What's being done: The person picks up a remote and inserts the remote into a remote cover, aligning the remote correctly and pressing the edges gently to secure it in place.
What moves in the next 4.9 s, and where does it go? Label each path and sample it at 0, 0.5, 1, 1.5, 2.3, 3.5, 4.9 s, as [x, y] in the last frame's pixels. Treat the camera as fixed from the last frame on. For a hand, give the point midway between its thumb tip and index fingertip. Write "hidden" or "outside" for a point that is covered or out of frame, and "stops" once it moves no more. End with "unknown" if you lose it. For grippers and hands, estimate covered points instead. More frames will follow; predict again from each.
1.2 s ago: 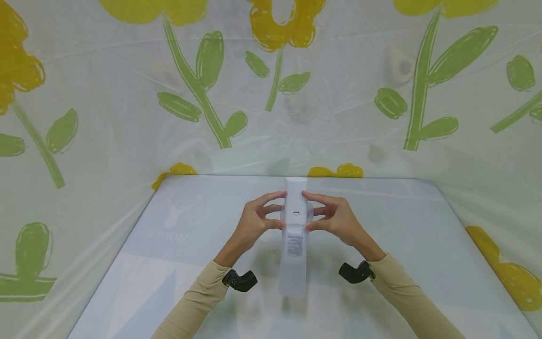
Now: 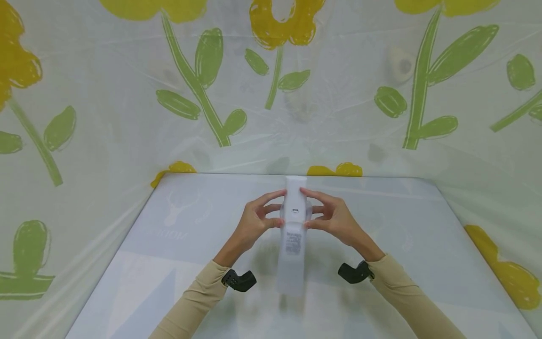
white remote control: [295, 218] [294, 219] [295, 220] [294, 221] [296, 222] [294, 223] [301, 231]
translucent remote cover: [292, 250] [293, 252] [293, 253] [292, 251] [293, 251] [293, 251] [301, 260]
left hand: [284, 208] [283, 210] [284, 211] [284, 211] [285, 211] [284, 211] [287, 227]

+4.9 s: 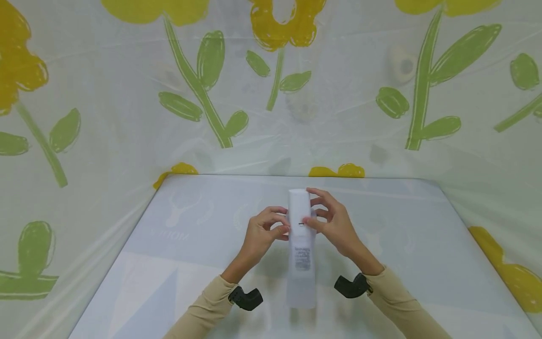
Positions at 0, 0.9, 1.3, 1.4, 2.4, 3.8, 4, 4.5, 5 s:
white remote control: [302, 232] [291, 229] [292, 229] [291, 229] [291, 234] [300, 232] [299, 231] [294, 231] [293, 232]
translucent remote cover: [302, 261] [287, 257] [288, 258] [288, 258] [288, 260] [301, 258] [298, 256] [293, 256] [291, 259]
left hand: [288, 228] [285, 214] [287, 213] [287, 212] [288, 216] [288, 224] [289, 219] stops
right hand: [304, 205] [307, 222] [305, 230] [305, 230] [302, 216] [304, 207] [303, 207] [307, 217] [308, 230]

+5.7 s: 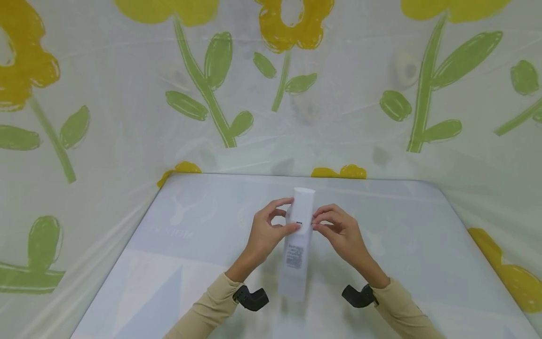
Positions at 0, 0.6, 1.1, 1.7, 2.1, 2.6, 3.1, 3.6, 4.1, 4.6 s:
right hand: [313, 227] [314, 214] [312, 203] [309, 207] [311, 221] [315, 227] [313, 222] [312, 216] [314, 211] [313, 210]

